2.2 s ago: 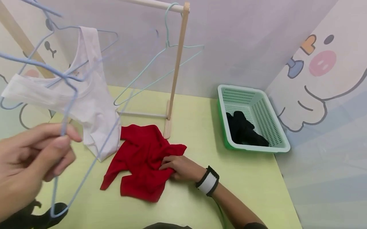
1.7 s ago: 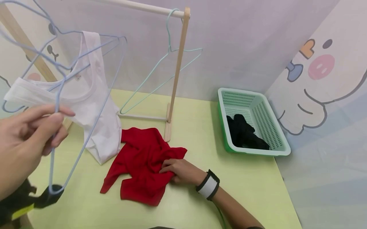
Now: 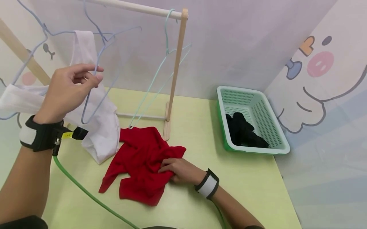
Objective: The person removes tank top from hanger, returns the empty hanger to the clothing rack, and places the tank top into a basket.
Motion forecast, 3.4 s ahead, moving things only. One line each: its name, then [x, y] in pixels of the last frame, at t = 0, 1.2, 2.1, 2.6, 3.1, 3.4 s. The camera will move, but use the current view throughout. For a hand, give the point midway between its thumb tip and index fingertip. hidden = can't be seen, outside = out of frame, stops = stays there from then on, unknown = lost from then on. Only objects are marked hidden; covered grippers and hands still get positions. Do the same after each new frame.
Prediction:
red garment: [143, 165] [150, 164] [157, 169] [181, 155] [212, 135] [222, 130]
left hand: [104, 75] [145, 158] [157, 162] [180, 146] [210, 126] [219, 119]
right hand: [167, 173] [171, 162] [167, 162] [189, 150] [222, 131] [232, 124]

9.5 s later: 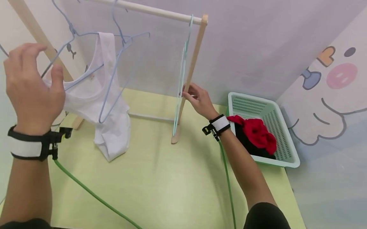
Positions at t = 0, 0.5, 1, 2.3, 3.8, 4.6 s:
white tank top: [96, 102] [97, 103] [97, 104] [79, 115] [110, 135] [121, 146]
blue wire hanger: [77, 57] [78, 59] [81, 60] [51, 73] [123, 140] [153, 157]
left hand: [55, 56] [56, 63] [58, 63] [17, 81] [103, 157] [126, 175]

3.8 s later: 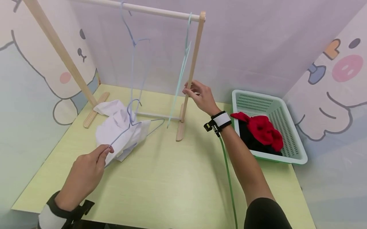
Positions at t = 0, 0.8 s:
white tank top: [119, 130] [129, 139]
blue wire hanger: [131, 135] [158, 149]
left hand: [113, 151] [133, 166]

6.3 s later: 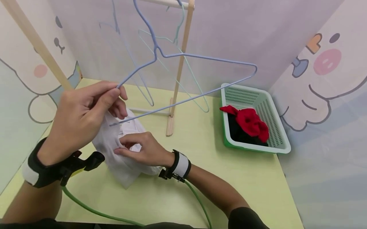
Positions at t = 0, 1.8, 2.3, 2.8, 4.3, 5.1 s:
white tank top: [123, 156] [129, 154] stops
blue wire hanger: [166, 80] hidden hidden [40, 53] [66, 42] [77, 40]
right hand: [123, 152] [140, 160] stops

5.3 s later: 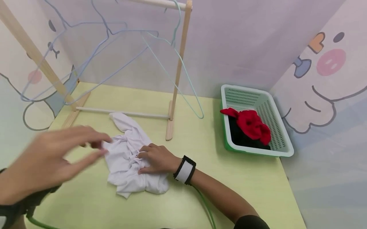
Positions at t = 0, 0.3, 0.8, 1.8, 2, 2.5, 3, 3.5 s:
white tank top: [131, 159] [135, 159] [142, 162] [192, 149] [214, 139] [263, 111] [263, 110] [258, 114]
left hand: [109, 142] [133, 153] [144, 163] [190, 143] [210, 132] [257, 107] [260, 107] [254, 114]
right hand: [141, 165] [144, 168] [153, 169] [199, 150] [223, 140] [275, 113] [275, 110] [268, 113]

